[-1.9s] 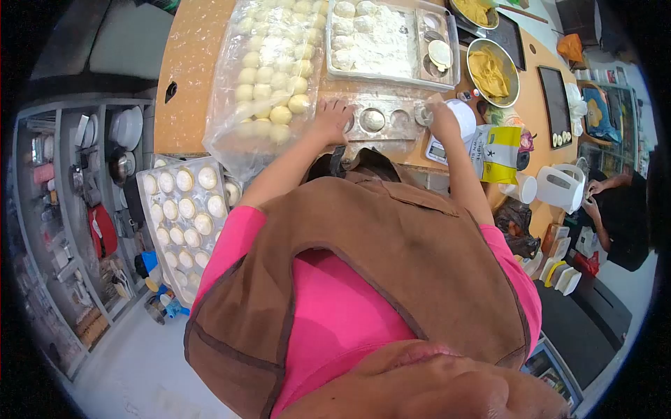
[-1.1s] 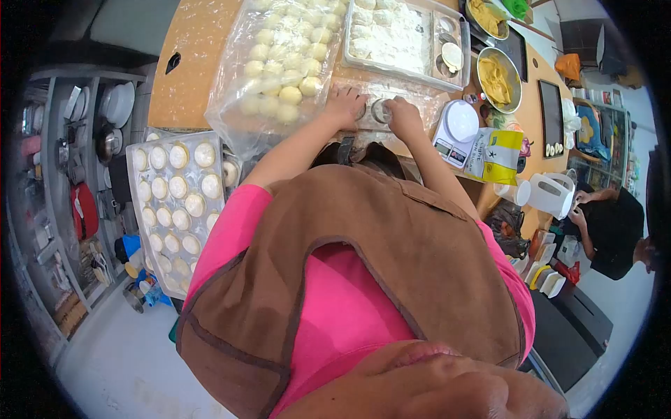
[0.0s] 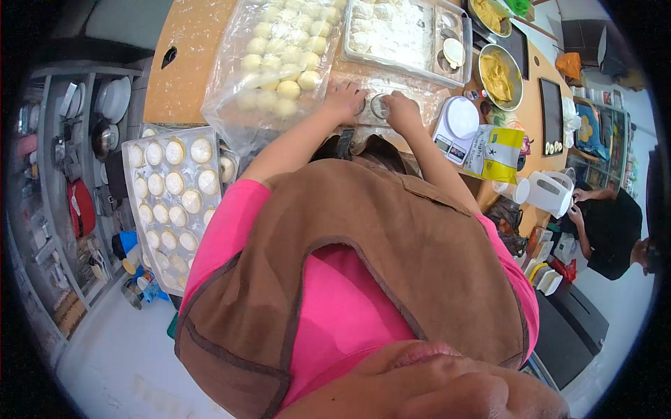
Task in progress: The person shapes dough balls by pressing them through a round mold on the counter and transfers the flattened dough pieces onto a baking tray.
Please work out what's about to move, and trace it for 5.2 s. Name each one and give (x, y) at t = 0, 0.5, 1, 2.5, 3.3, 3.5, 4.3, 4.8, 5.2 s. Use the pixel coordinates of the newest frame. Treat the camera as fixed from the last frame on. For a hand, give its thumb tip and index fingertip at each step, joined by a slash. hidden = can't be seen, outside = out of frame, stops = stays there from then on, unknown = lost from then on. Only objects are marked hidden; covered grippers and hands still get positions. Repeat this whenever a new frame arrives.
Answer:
three-hole mold plate: (381, 107) (381, 107) (381, 107) (381, 107) (381, 107) (381, 107) (387, 98) (322, 84) (286, 116)
small round dough press: (383, 106) (381, 106) (386, 101) (385, 98) (380, 107) (379, 106) (446, 98) (427, 106) (427, 106)
right hand: (392, 108)/(384, 99) (389, 106)/(384, 103) (393, 101)/(389, 94) (396, 98)/(390, 90) (387, 105)/(379, 101) (388, 105)/(382, 102) (449, 103)/(451, 91) (382, 123)/(369, 102) (384, 120)/(373, 99)

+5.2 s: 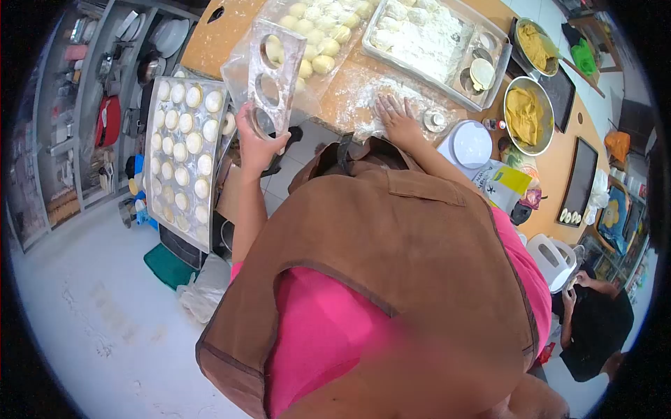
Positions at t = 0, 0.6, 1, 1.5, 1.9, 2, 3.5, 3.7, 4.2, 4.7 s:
three-hole mold plate: (272, 86) (220, 122) (158, 195) (178, 268) (198, 280) (197, 279) (190, 169) (264, 135) (370, 124) (384, 109)
floured dough piece: (384, 109) (383, 112) (296, 121) (162, 200) (162, 201) (162, 201) (148, 171) stops
floured dough piece: (417, 17) (417, 17) (417, 17) (417, 17) (417, 17) (417, 17) (417, 17) (417, 17) (423, 16) (431, 27)
left hand: (287, 131)/(249, 100) (247, 159)/(210, 136) (188, 213)/(159, 207) (201, 273)/(185, 279) (217, 283)/(206, 291) (216, 283)/(205, 290) (198, 199)/(174, 178) (250, 170)/(236, 134) (340, 137)/(348, 110) (353, 132)/(364, 102)
right hand: (385, 121)/(378, 97) (391, 108)/(389, 100) (296, 119)/(294, 108) (162, 195)/(162, 190) (162, 198)/(160, 192) (162, 199)/(161, 194) (297, 81)/(307, 62) (402, 59)/(417, 48) (428, 19)/(419, 8) (441, 31)/(434, 20)

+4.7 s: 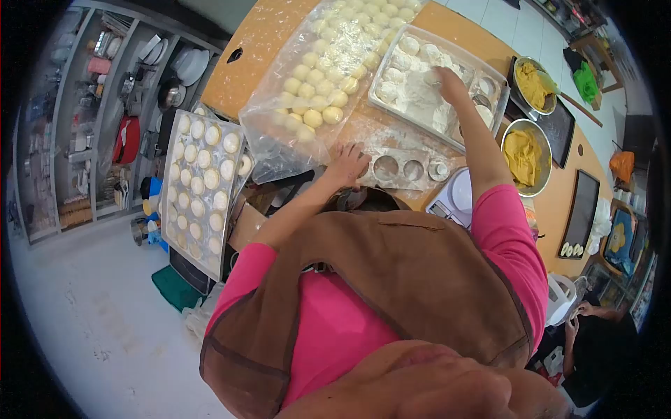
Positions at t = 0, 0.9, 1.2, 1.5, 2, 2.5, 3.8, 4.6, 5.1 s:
small round dough press: (439, 170) (442, 171) (442, 171) (404, 162) (388, 158) stops
floured dough piece: (433, 76) (391, 158) stops
left hand: (358, 181)/(369, 153) (357, 169)/(377, 136) (358, 167)/(378, 136) (358, 163)/(377, 134) stops
right hand: (442, 81)/(436, 70) (418, 153)/(418, 141) (448, 174)/(446, 164) (404, 163)/(402, 154) (391, 158)/(388, 150) stops

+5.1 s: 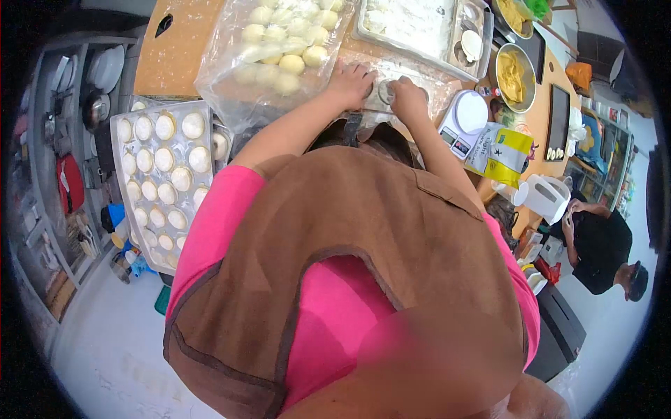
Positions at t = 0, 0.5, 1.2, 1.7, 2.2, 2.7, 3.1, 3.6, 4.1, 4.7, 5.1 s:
small round dough press: (388, 91) (412, 84) (389, 93) (389, 92) (393, 95) (389, 92) (405, 84) (392, 94) stops
right hand: (398, 93)/(393, 88) (415, 89)/(415, 76) (400, 93)/(392, 88) (399, 91)/(392, 86) (402, 97)/(395, 89) (398, 93)/(391, 89) (409, 87)/(408, 75) (402, 95)/(393, 86) (397, 93)/(389, 86) (404, 94)/(395, 87) (399, 92)/(390, 85)

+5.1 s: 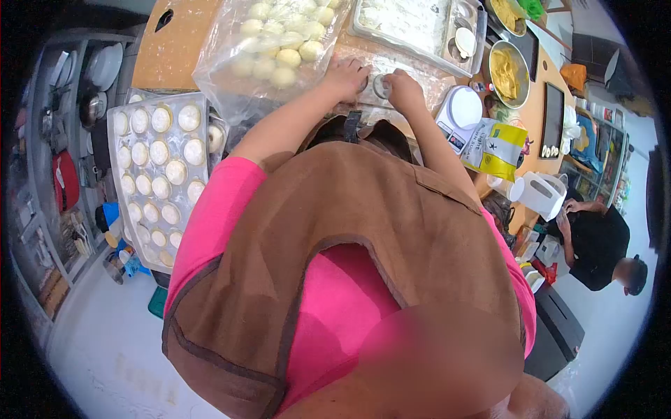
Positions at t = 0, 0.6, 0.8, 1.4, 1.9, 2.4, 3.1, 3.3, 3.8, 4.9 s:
three-hole mold plate: (384, 86) (384, 86) (387, 87) (317, 46) (232, 122) (194, 203) (192, 308) (215, 320) (221, 319) (215, 319)
small round dough press: (384, 85) (423, 76) (451, 89) hidden hidden hidden hidden hidden hidden hidden
floured dough piece: (383, 87) (383, 87) (383, 87) (383, 87) (378, 86) (381, 86) (154, 234) (142, 245) (141, 239) (149, 250)
left hand: (353, 92)/(370, 63) (355, 98)/(371, 66) (359, 103)/(374, 67) (328, 107)/(290, 61) (281, 162)/(225, 144) (245, 226)/(197, 229) (219, 309)/(203, 319) (233, 319)/(223, 328) (235, 319)/(228, 327) (232, 319)/(221, 328)
right hand: (393, 85)/(385, 79) (423, 82)/(426, 69) (450, 91)/(455, 81) (405, 93)/(414, 70) (393, 86)/(385, 72) (380, 88)/(380, 79) (151, 236)/(146, 230) (140, 247)/(137, 242) (136, 241)/(133, 235) (154, 253)/(135, 245)

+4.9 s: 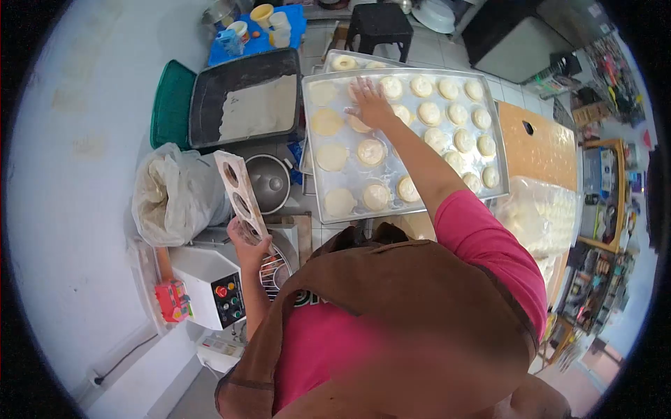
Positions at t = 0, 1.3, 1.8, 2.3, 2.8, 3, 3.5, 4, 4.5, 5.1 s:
three-hole mold plate: (242, 200) (515, 284) (504, 299) stops
small round dough press: hidden hidden (503, 320) (503, 320) (503, 320) (503, 320) (503, 320) (503, 320) (510, 322) (503, 298)
floured dough piece: (547, 270) (547, 270) (547, 270) (547, 272) (548, 277) (546, 282) (542, 291) (503, 298) (504, 299) hidden
left hand: (268, 236)/(237, 215) (494, 284)/(516, 268) (495, 290)/(512, 286) (500, 287)/(508, 287) (494, 284)/(506, 285) (492, 284)/(505, 285) (491, 285)/(507, 285) (495, 288)/(513, 286) stops
right hand: (344, 109)/(353, 80) (500, 321)/(503, 317) (521, 323)/(526, 321) (551, 275)/(552, 275) (544, 282)/(548, 277) (545, 288)/(550, 281) (541, 293)/(547, 289) (505, 301)/(509, 296) (511, 328)/(515, 324) (506, 305)/(508, 299)

